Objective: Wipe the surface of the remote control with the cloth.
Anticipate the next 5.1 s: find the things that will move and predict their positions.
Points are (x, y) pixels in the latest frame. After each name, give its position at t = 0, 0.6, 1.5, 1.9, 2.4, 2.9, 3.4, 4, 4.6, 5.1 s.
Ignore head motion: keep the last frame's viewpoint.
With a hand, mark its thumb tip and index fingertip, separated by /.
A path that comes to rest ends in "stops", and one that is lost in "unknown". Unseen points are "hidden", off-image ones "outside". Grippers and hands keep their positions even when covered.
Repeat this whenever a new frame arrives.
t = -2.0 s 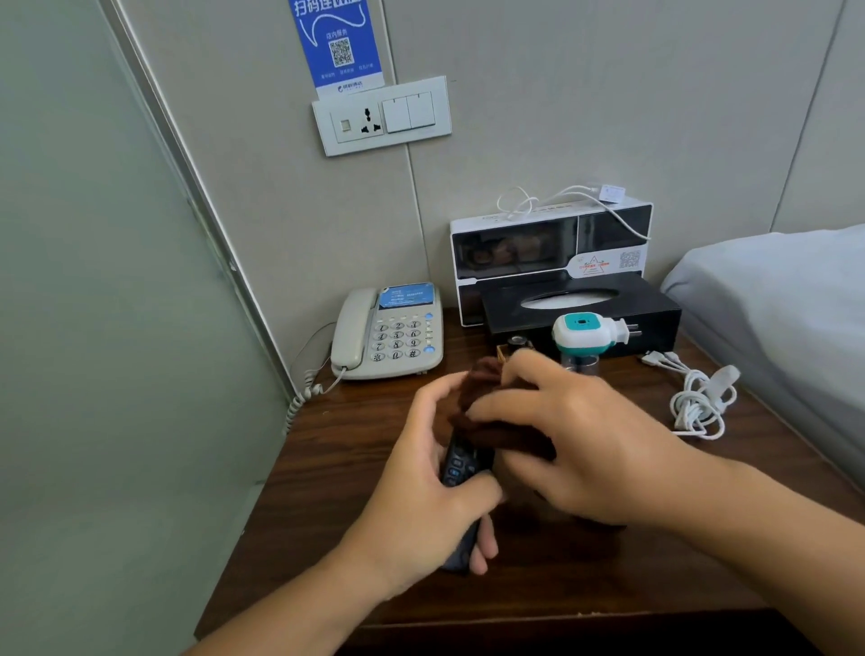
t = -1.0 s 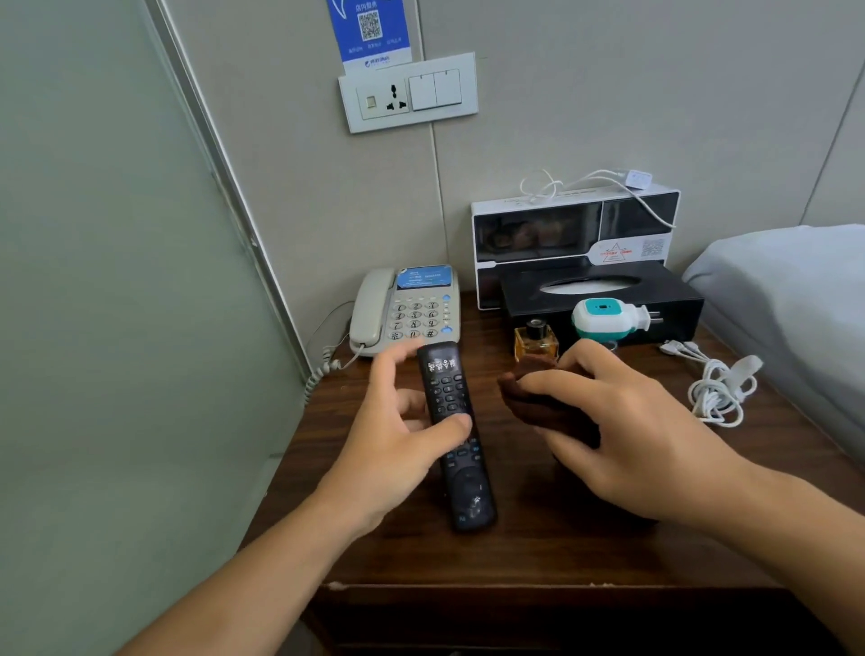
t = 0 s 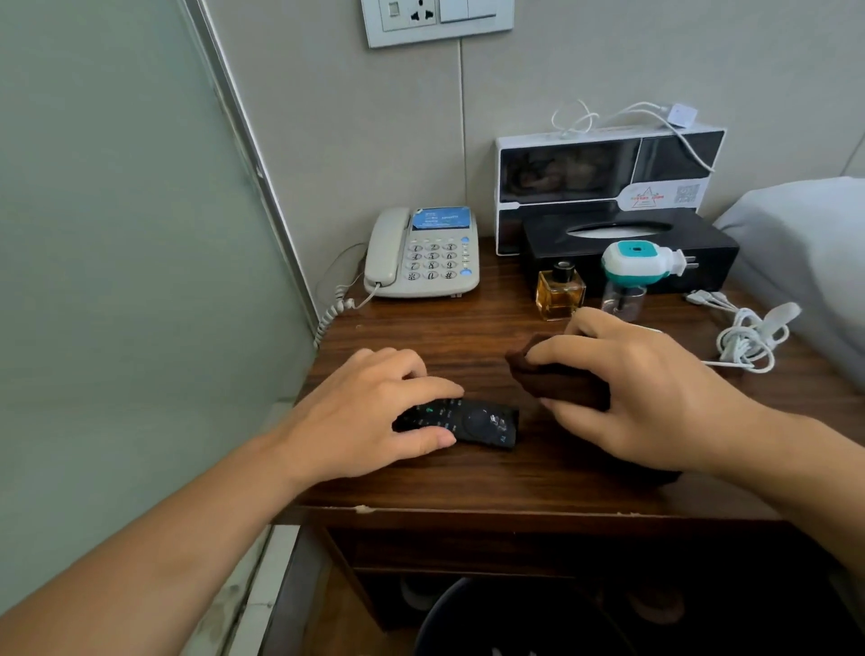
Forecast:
black remote control: (439, 421) (457, 423) (459, 423) (459, 425) (457, 425) (459, 424) (463, 424) (495, 430) (487, 424) (495, 418)
dark brown cloth: (574, 388) (536, 405) (565, 408) (531, 410) (522, 410) (529, 411) (564, 416) (612, 400) (548, 405) (545, 382)
left hand: (456, 432)/(462, 388) (484, 435)/(486, 400) (486, 440)/(486, 400) (488, 440)/(486, 406) (485, 438)/(484, 401) (488, 441)/(483, 399) (489, 444)/(485, 397) (533, 433)/(513, 380) (500, 456)/(477, 423) (502, 456)/(478, 424)
right hand: (550, 407)/(520, 363) (516, 420)/(485, 390) (539, 422)/(505, 400) (511, 427)/(483, 406) (503, 421)/(480, 405) (514, 425)/(483, 402) (542, 429)/(514, 415) (588, 407)/(560, 361) (519, 435)/(509, 369) (513, 382)/(504, 360)

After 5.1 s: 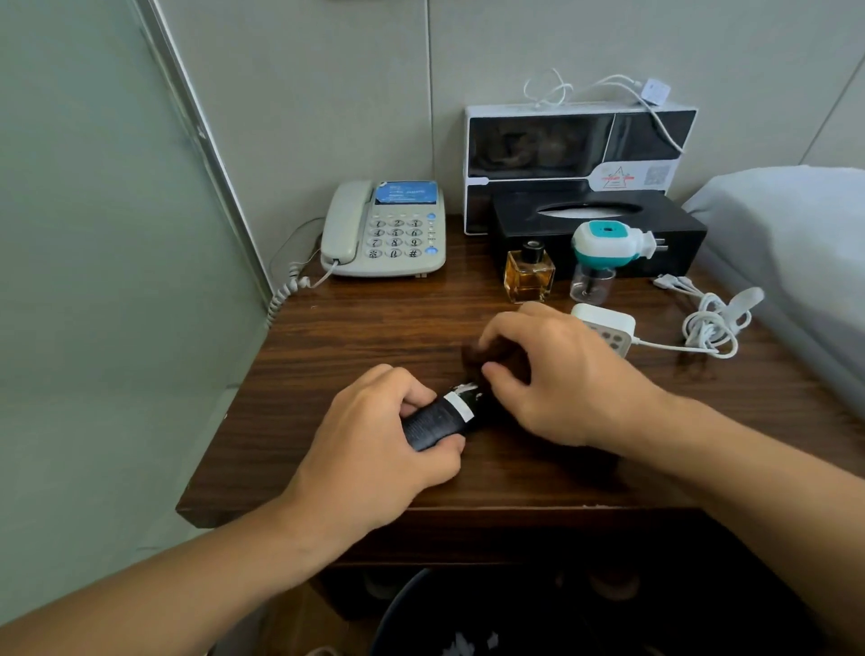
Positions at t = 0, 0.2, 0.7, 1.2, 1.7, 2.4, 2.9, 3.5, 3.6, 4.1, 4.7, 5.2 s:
black remote control: (458, 407) (441, 420) (436, 425) (436, 424) (464, 419) (459, 410) (471, 402) (466, 411) (456, 420) (449, 430) (448, 387) (434, 342)
dark brown cloth: (511, 368) (491, 398) (485, 406) (483, 405) (507, 375) (523, 398) (588, 361) (539, 377) (509, 405) (502, 402) (560, 366) (564, 368)
left hand: (465, 447)/(439, 413) (463, 447)/(432, 419) (465, 448)/(434, 412) (463, 448)/(433, 413) (469, 453)/(449, 410) (467, 449)/(437, 423) (466, 457)/(438, 423) (450, 490)/(439, 431) (452, 488)/(441, 433) (454, 478)/(446, 431) (425, 415)/(437, 376) (392, 347)/(403, 331)
right hand: (477, 368)/(469, 344) (457, 405)/(444, 381) (455, 422)/(444, 402) (454, 417)/(444, 397) (468, 376)/(465, 364) (496, 406)/(479, 377) (549, 359)/(538, 330) (507, 379)/(489, 346) (478, 413)/(457, 383) (472, 403)/(459, 376) (525, 368)/(518, 331) (523, 370)/(516, 330)

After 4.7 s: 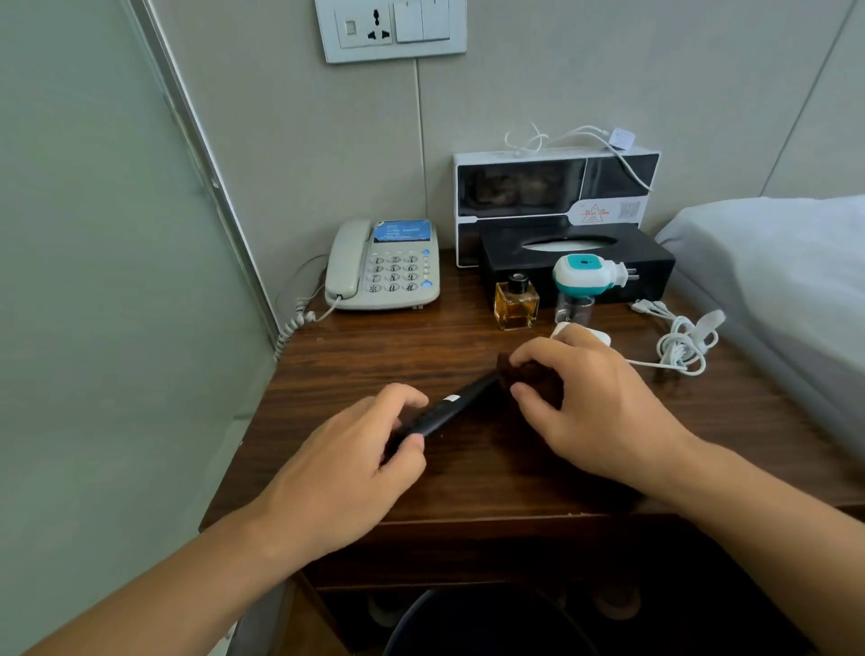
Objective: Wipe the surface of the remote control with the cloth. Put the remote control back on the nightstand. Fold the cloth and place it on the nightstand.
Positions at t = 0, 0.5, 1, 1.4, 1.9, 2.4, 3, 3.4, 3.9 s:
black remote control: (443, 408) (431, 368) (380, 339) (389, 333) (405, 331) stops
dark brown cloth: (543, 387) (546, 388) (503, 387) (462, 404) (588, 404) (593, 348) (648, 363) (716, 371) (730, 399)
left hand: (423, 434)/(433, 399) (393, 374)/(402, 359) (349, 356)/(344, 326) (355, 338)/(343, 301) (437, 337)/(453, 310) (589, 353)/(597, 296) (620, 336)/(635, 280) (707, 386)/(712, 303) (724, 450)/(742, 412)
right hand: (512, 389)/(505, 356) (510, 391)/(503, 355) (474, 411)/(468, 356) (434, 406)/(413, 382) (528, 351)/(511, 330) (615, 319)/(597, 231) (647, 349)/(629, 270) (754, 313)/(771, 301) (831, 449)/(791, 418)

